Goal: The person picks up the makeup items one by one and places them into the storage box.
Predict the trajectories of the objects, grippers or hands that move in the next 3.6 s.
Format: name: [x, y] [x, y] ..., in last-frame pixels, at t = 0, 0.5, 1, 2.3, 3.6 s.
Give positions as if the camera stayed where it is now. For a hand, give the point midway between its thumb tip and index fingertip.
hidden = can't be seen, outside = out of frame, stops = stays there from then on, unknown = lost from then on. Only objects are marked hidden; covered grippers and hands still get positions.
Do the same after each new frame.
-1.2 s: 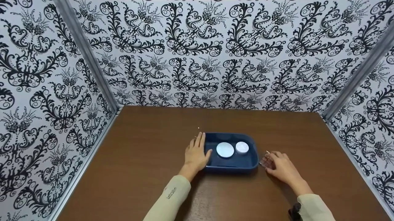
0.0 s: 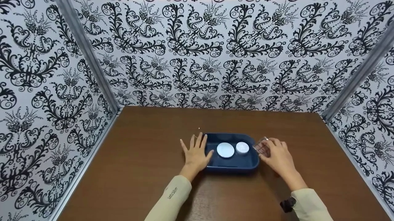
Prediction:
small clear eyeshadow palette: [262, 147] [241, 147] [220, 153] [212, 156] [212, 156]
right hand: [263, 150] [242, 152] [222, 157] [224, 152] [283, 168]

